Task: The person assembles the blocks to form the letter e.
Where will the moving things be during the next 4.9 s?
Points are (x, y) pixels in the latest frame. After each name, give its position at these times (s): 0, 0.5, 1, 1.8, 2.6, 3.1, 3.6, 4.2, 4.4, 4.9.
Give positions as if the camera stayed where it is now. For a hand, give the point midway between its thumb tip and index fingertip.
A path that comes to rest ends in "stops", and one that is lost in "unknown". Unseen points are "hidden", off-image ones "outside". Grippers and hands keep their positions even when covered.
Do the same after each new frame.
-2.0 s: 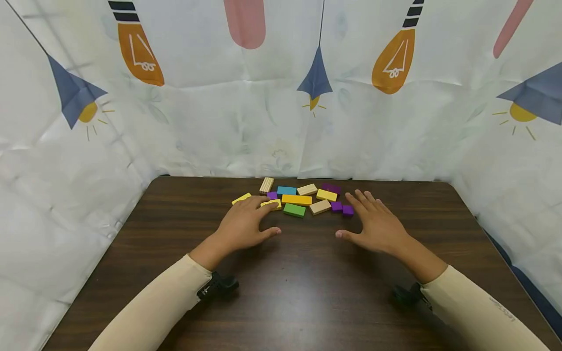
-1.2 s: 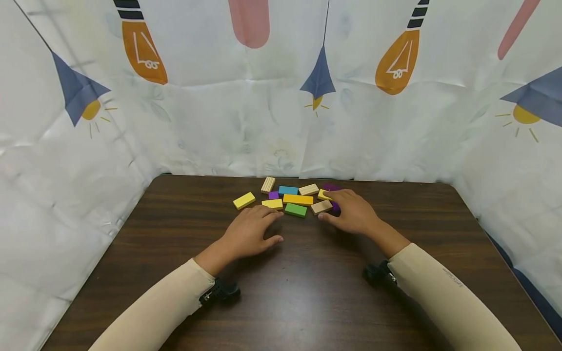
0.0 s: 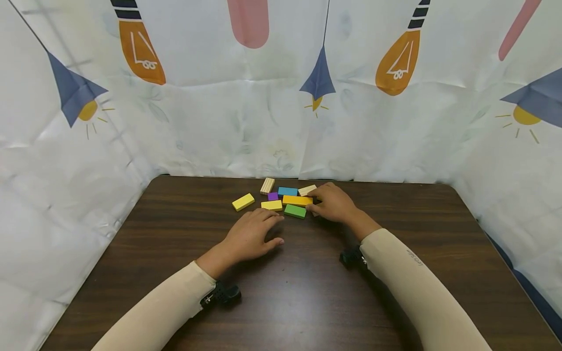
long orange-yellow block: (298, 201) (297, 201) (298, 200) (311, 210) (310, 233) (310, 239) (308, 242) (306, 244) stops
right hand: (299, 203) (297, 203) (299, 202) (312, 215) (313, 237) (311, 242) (310, 245) (307, 248) (307, 244) (311, 221)

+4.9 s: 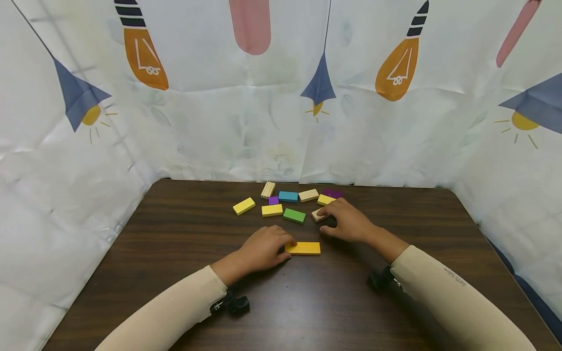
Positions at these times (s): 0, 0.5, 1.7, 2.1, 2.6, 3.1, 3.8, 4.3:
plain wooden block: (321, 214) (322, 214) (321, 217) (324, 229) (326, 240) (326, 249) stops
right hand: (312, 225) (311, 218) (311, 219) (314, 232) (316, 244) (314, 253) stops

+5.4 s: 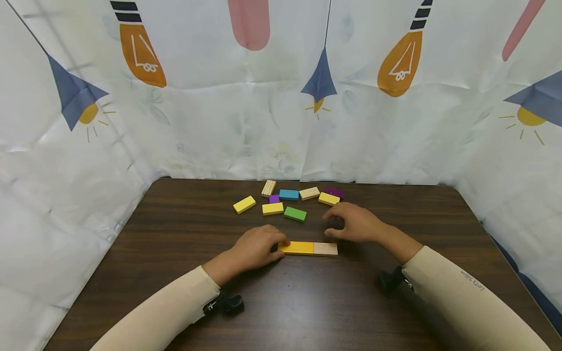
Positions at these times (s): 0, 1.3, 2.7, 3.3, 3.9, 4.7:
dark purple rectangular block: (334, 192) (332, 192) (344, 188) (345, 199) (342, 214) (333, 228)
right hand: (318, 229) (328, 195) (339, 191) (340, 200) (335, 216) (328, 231)

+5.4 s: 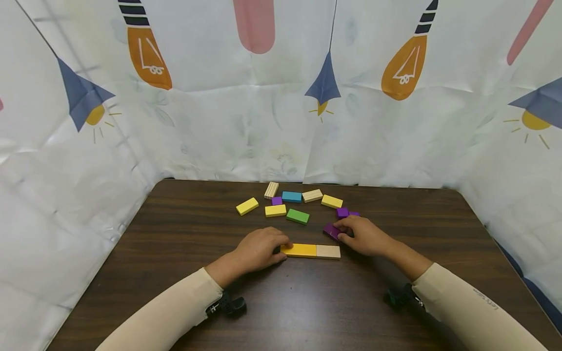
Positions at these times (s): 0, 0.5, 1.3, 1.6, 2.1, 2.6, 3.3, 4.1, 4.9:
green block: (298, 216) (298, 216) (298, 216) (298, 216) (298, 216) (298, 216) (298, 216) (306, 217) (310, 220)
right hand: (329, 234) (328, 236) (327, 235) (326, 229) (313, 216) (301, 214) (292, 217) (299, 218) (305, 219)

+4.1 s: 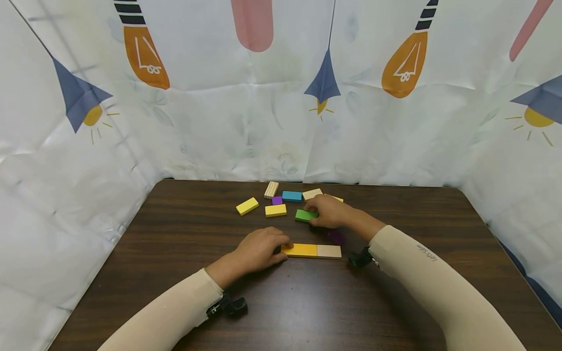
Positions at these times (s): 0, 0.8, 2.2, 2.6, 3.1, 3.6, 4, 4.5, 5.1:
short yellow block: (338, 200) (338, 200) (338, 200) (338, 200) (338, 200) (332, 201) (332, 201) (331, 200) (320, 201)
right hand: (299, 218) (305, 219) (315, 220) (328, 209) (328, 202) (323, 202) (324, 202) (323, 201) (312, 201)

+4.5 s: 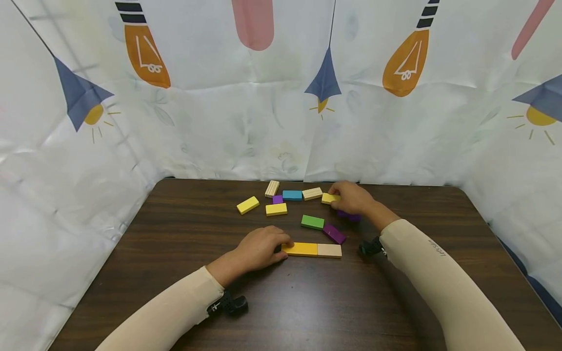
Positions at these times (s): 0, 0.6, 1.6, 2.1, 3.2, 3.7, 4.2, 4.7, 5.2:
short yellow block: (331, 199) (320, 199) (306, 206) (300, 209) (289, 214) (288, 218) stops
right hand: (324, 200) (312, 200) (297, 206) (291, 208) (279, 217) (278, 220) (278, 222) (279, 221) (291, 211)

